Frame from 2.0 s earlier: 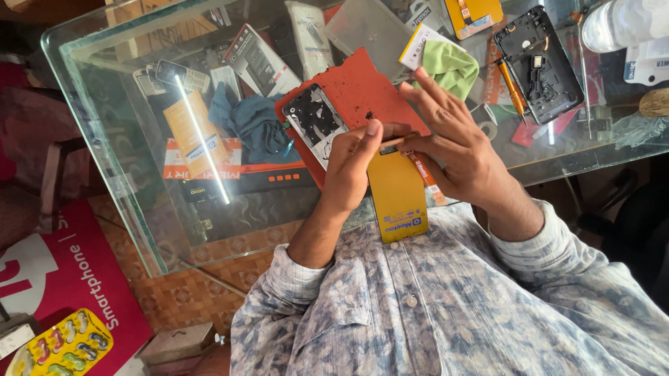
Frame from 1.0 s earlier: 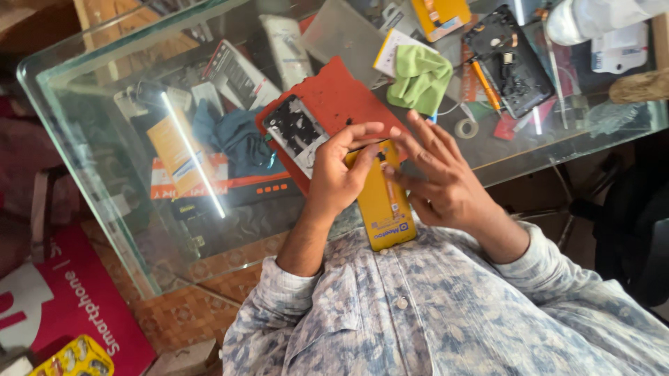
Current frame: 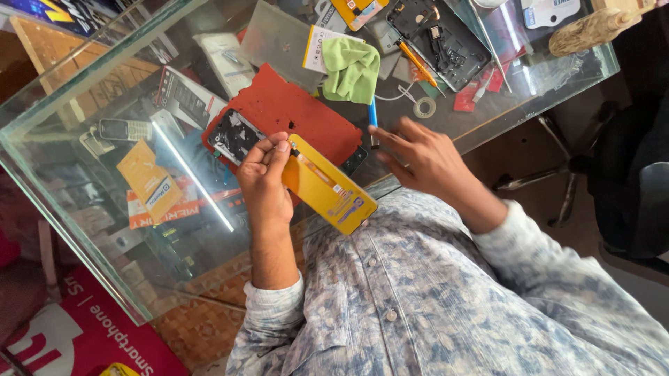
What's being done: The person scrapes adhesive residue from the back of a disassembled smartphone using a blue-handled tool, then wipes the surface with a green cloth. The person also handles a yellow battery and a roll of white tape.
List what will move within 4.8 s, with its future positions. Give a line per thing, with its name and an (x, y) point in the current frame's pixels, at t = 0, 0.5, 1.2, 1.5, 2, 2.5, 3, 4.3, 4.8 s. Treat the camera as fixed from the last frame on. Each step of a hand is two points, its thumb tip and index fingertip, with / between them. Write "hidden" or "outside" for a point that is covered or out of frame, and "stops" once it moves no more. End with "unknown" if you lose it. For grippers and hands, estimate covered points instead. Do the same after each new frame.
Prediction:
yellow phone display panel: (327, 186) (343, 172) (328, 150) (328, 146) (317, 145) stops
roll of white tape: (424, 108) (424, 108) (424, 108) (427, 122) (421, 181) (400, 185) (399, 186) (390, 173) (397, 177)
blue-handled brush: (373, 118) (360, 56) (379, 59) stops
green cloth: (350, 70) (332, 52) (344, 46) stops
left hand: (283, 145)/(282, 137) (307, 135)/(307, 126) (310, 108)/(309, 97) (311, 103)/(306, 94) (419, 194)/(430, 163) (398, 193)/(403, 166) (399, 196)/(388, 174) (402, 193)/(389, 184) (409, 200)/(391, 185)
right hand: (384, 159)/(374, 134) (360, 84)/(353, 71) (436, 138)/(436, 126) (421, 135)/(424, 123) (431, 176)/(417, 183) (414, 191)/(414, 192) (428, 174)/(410, 173) (414, 173)/(408, 165) (416, 175)/(418, 163)

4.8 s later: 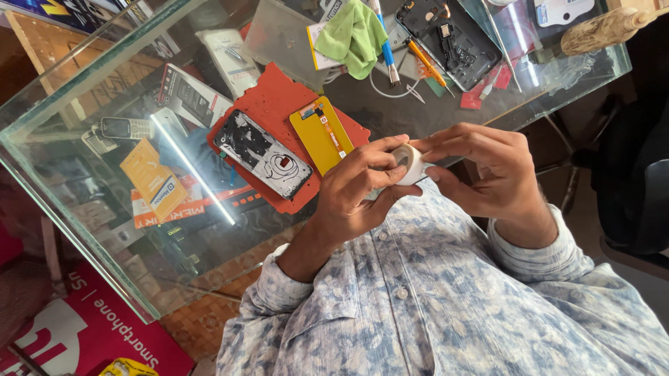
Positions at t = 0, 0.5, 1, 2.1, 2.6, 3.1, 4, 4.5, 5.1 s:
roll of white tape: (408, 165) (416, 166) (417, 164) (419, 166) (426, 149) (431, 147) (434, 144) (427, 146) (427, 148)
left hand: (419, 190)/(400, 175) (426, 194)/(413, 176) (410, 168)/(426, 167) (423, 179)/(419, 166) (419, 159)/(424, 143) (426, 158)/(435, 132) (429, 156)/(438, 130) (423, 154)/(439, 133) (426, 157)/(435, 138)
right hand: (426, 165)/(427, 153) (431, 165)/(440, 151) (434, 155)/(446, 154) (456, 137)/(464, 136) (465, 120)/(479, 119) (477, 145)/(466, 112) (453, 162)/(443, 125) (459, 158)/(439, 129) (423, 93)/(424, 84)

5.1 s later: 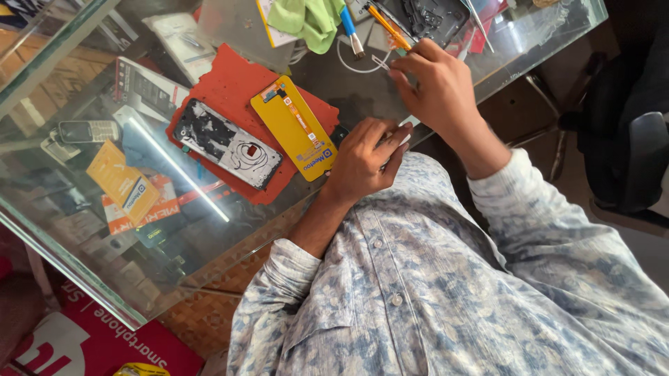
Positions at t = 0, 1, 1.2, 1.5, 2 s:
small metal blade: (380, 63) (443, 88) (440, 90) (427, 122) (415, 125)
right hand: (395, 76)/(395, 66) (427, 81)/(419, 68) (444, 90)/(444, 88) (430, 124)/(431, 120) (419, 128)/(423, 121)

